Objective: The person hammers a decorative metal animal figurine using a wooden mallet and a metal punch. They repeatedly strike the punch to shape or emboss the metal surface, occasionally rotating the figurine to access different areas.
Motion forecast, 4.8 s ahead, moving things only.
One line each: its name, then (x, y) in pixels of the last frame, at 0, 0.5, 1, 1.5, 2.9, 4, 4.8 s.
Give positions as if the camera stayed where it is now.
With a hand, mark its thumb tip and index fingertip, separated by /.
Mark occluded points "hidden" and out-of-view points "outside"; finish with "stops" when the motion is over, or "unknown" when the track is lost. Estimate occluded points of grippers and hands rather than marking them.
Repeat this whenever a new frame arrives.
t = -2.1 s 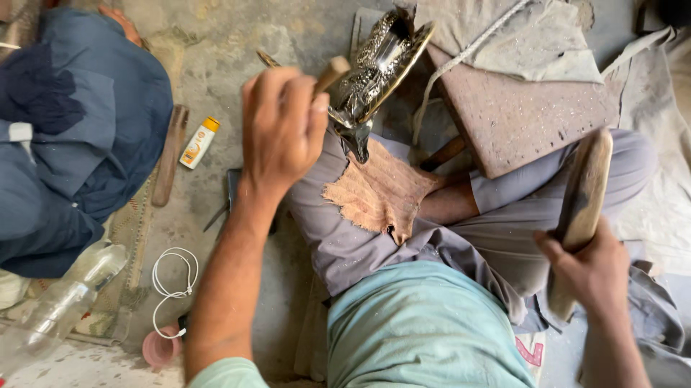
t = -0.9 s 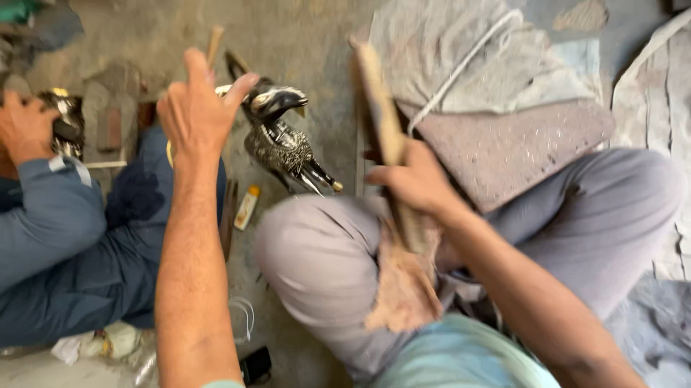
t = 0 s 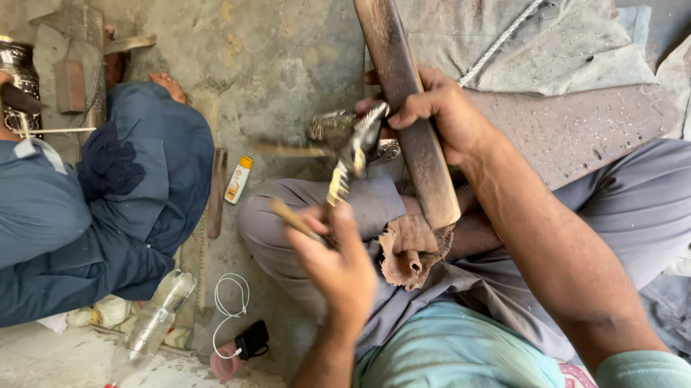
ornate metal horned animal figurine: (345, 140) (398, 156) (466, 143) (599, 84) stops
flat wooden mallet: (408, 108) (474, 124) (572, 205) (639, 254) (657, 132) (648, 158) (651, 214)
thin punch: (297, 222) (398, 227) (439, 212) (485, 199) (534, 127) (503, 148) (471, 107)
left hand: (339, 205)/(324, 215) (441, 229)/(418, 221) (481, 227)/(454, 224) (488, 207)/(470, 191) (535, 155)/(530, 120) (510, 165)/(501, 138) (500, 133)/(479, 116)
right hand: (400, 122)/(367, 80) (457, 149)/(448, 101) (546, 224)/(560, 177) (610, 274)/(624, 245) (644, 192)/(677, 139) (676, 184)/outside (627, 251)/(659, 224)

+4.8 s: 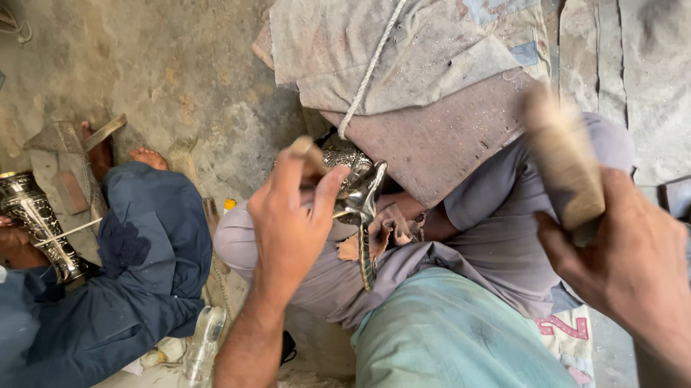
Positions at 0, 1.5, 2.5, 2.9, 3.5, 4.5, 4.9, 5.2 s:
flat wooden mallet: (569, 178) (557, 229) (473, 236) (546, 185) (505, 137) (512, 127) (484, 135) (479, 139)
thin punch: (310, 156) (432, 191) (395, 204) (349, 151) (386, 150) (373, 156) (366, 162) (362, 173)
left hand: (346, 171)/(326, 157) (399, 203)/(409, 188) (363, 216)/(376, 195) (374, 174)/(352, 141) (389, 171)/(382, 138) (385, 175)/(371, 147) (382, 178)/(365, 153) (381, 176)/(365, 152)
right hand: (546, 226)/(581, 187) (495, 262)/(527, 234) (483, 270)/(498, 228) (532, 220)/(560, 179) (541, 157)/(546, 111) (541, 161)/(541, 112) (538, 161)/(537, 107) (543, 163)/(536, 109)

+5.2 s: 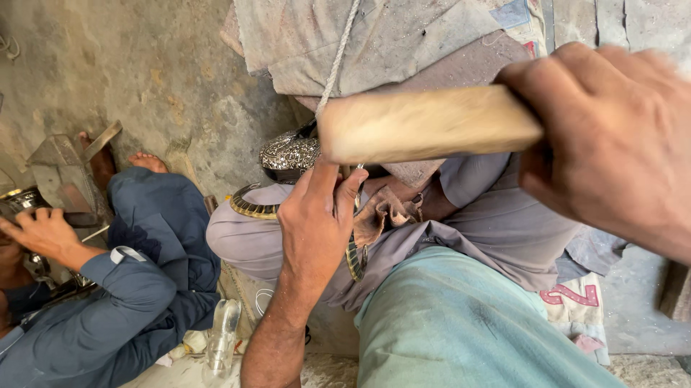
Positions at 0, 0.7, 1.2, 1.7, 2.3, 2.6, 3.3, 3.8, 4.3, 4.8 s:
flat wooden mallet: (464, 122) (458, 123) (443, 124) (437, 126) (428, 157) (481, 173) (548, 173) (510, 167) (510, 163) (518, 183)
thin punch: (344, 171) (341, 175) (338, 178) hidden hidden hidden (393, 157) (401, 164) (398, 168) (404, 171)
left hand: (365, 173)/(345, 149) (360, 177)/(339, 162) (359, 181)/(340, 179) (359, 184)/(341, 177) (356, 204)/(342, 186) (360, 205)/(355, 184) (391, 193)/(388, 150) (389, 195)/(395, 159) (374, 188)/(389, 158) (380, 195)/(393, 164)
right hand: (539, 141)/(524, 82) (519, 136)/(507, 73) (512, 130)/(493, 77) (518, 135)/(489, 82) (519, 155)/(474, 91) (556, 194)/(534, 129) (531, 232)/(558, 209) (526, 199)/(544, 159) (527, 199)/(542, 168) (517, 210)/(535, 188)

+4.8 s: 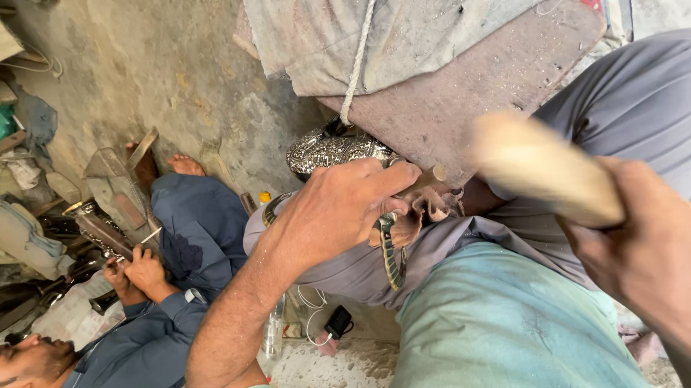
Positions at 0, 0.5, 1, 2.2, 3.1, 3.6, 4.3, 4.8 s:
flat wooden mallet: (556, 175) (621, 215) (533, 231) (541, 170) (541, 176) (562, 158) (431, 49) (234, 89)
thin punch: (426, 178) (430, 188) (430, 210) (412, 186) (406, 185) (402, 186) (305, 191) (295, 184)
left hand: (401, 206)/(413, 172) (407, 230)/(411, 189) (390, 220)/(411, 205) (395, 203)/(408, 163) (401, 208)/(400, 174) (403, 206)/(393, 176) (346, 193)/(320, 202) (332, 188)/(310, 196)
right hand: (557, 206)/(577, 180) (544, 226)/(575, 195) (550, 245)/(567, 212) (613, 200)/(620, 147) (628, 180)/(623, 125) (629, 176)/(629, 119) (552, 53)/outside (284, 41)/(261, 37)

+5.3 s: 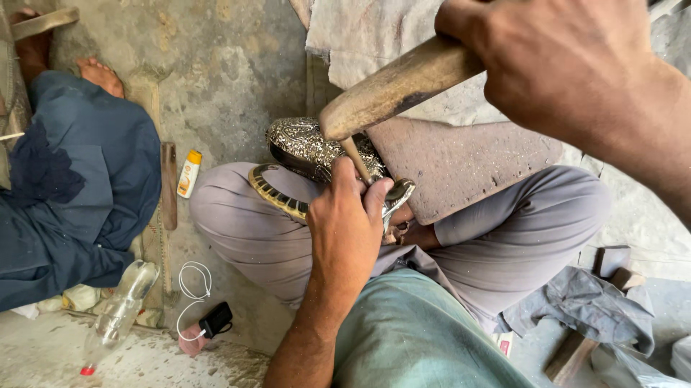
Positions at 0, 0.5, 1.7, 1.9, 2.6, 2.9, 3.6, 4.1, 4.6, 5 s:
ornate metal horned animal figurine: (318, 151) (318, 151) (318, 151) (318, 151) (318, 151) (318, 151) (318, 151) (318, 151) (318, 151) (345, 155)
flat wooden mallet: (443, 65) (434, 78) (434, 42) (433, 45) (458, 87) (421, 87) (446, 109) (483, 163) (562, 203) (616, 280)
thin punch: (357, 161) (358, 163) (357, 162) (356, 163) (356, 174) (350, 175) (360, 187) (410, 181) (464, 176) (352, 160)
left hand: (387, 176)/(360, 175) (388, 178)/(361, 177) (388, 179)/(361, 177) (386, 180)/(360, 175) (385, 184)/(360, 184) (383, 187)/(360, 187) (381, 187)/(360, 182) (388, 187)/(373, 178) (438, 195)/(451, 168) (344, 177)/(330, 173)
right hand: (493, 40)/(465, 28) (500, 57)/(464, 32) (521, 79)/(483, 43) (519, 86)/(486, 48) (517, 84)/(495, 50) (510, 94)/(496, 60) (503, 96)/(496, 64) (551, 161)/(555, 116) (572, 245)/(604, 212) (581, 281)/(610, 283)

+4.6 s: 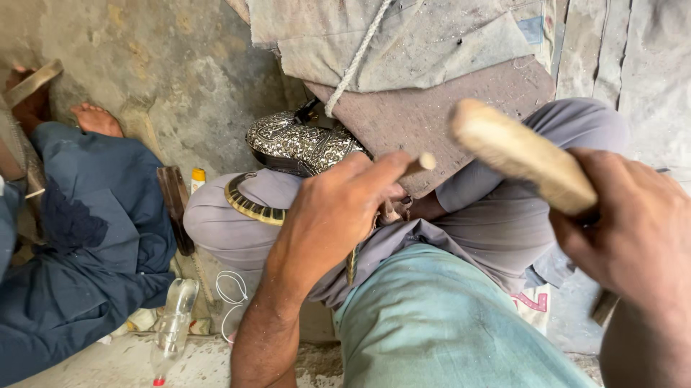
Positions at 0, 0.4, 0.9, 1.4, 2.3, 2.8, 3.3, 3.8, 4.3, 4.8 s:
ornate metal horned animal figurine: (304, 149) (309, 175) (291, 190) (237, 178) (248, 69) (248, 121) (267, 126) (270, 122) (264, 121) (278, 130)
flat wooden mallet: (540, 167) (636, 226) (558, 293) (558, 293) (558, 293) (558, 293) (558, 293) (558, 293) (558, 293) hidden
thin punch: (416, 165) (290, 176) (238, 177) (82, 164) (156, 109) (215, 225) (239, 273) (193, 247) hidden hidden
small tan cloth scrap: (391, 211) (391, 211) (391, 211) (391, 211) (391, 211) (348, 223) (300, 242) (255, 264) (290, 186) (310, 198)
left hand: (394, 190)/(399, 161) (285, 196)/(272, 194) (228, 201)/(227, 205) (91, 187)/(128, 189) (177, 155)/(197, 151) (326, 236)/(310, 242) (259, 264)/(259, 259) (216, 258)/(219, 246) (241, 192)/(236, 192) (293, 225)/(294, 210)
right hand: (562, 209)/(589, 168) (598, 234)/(632, 230) (562, 250)/(574, 233) (221, 277)/(246, 240) (288, 45)/(336, 74) (291, 71)/(344, 87) (327, 113)/(372, 107) (318, 86)/(356, 73) (302, 82)/(341, 67) (329, 103)/(373, 85)

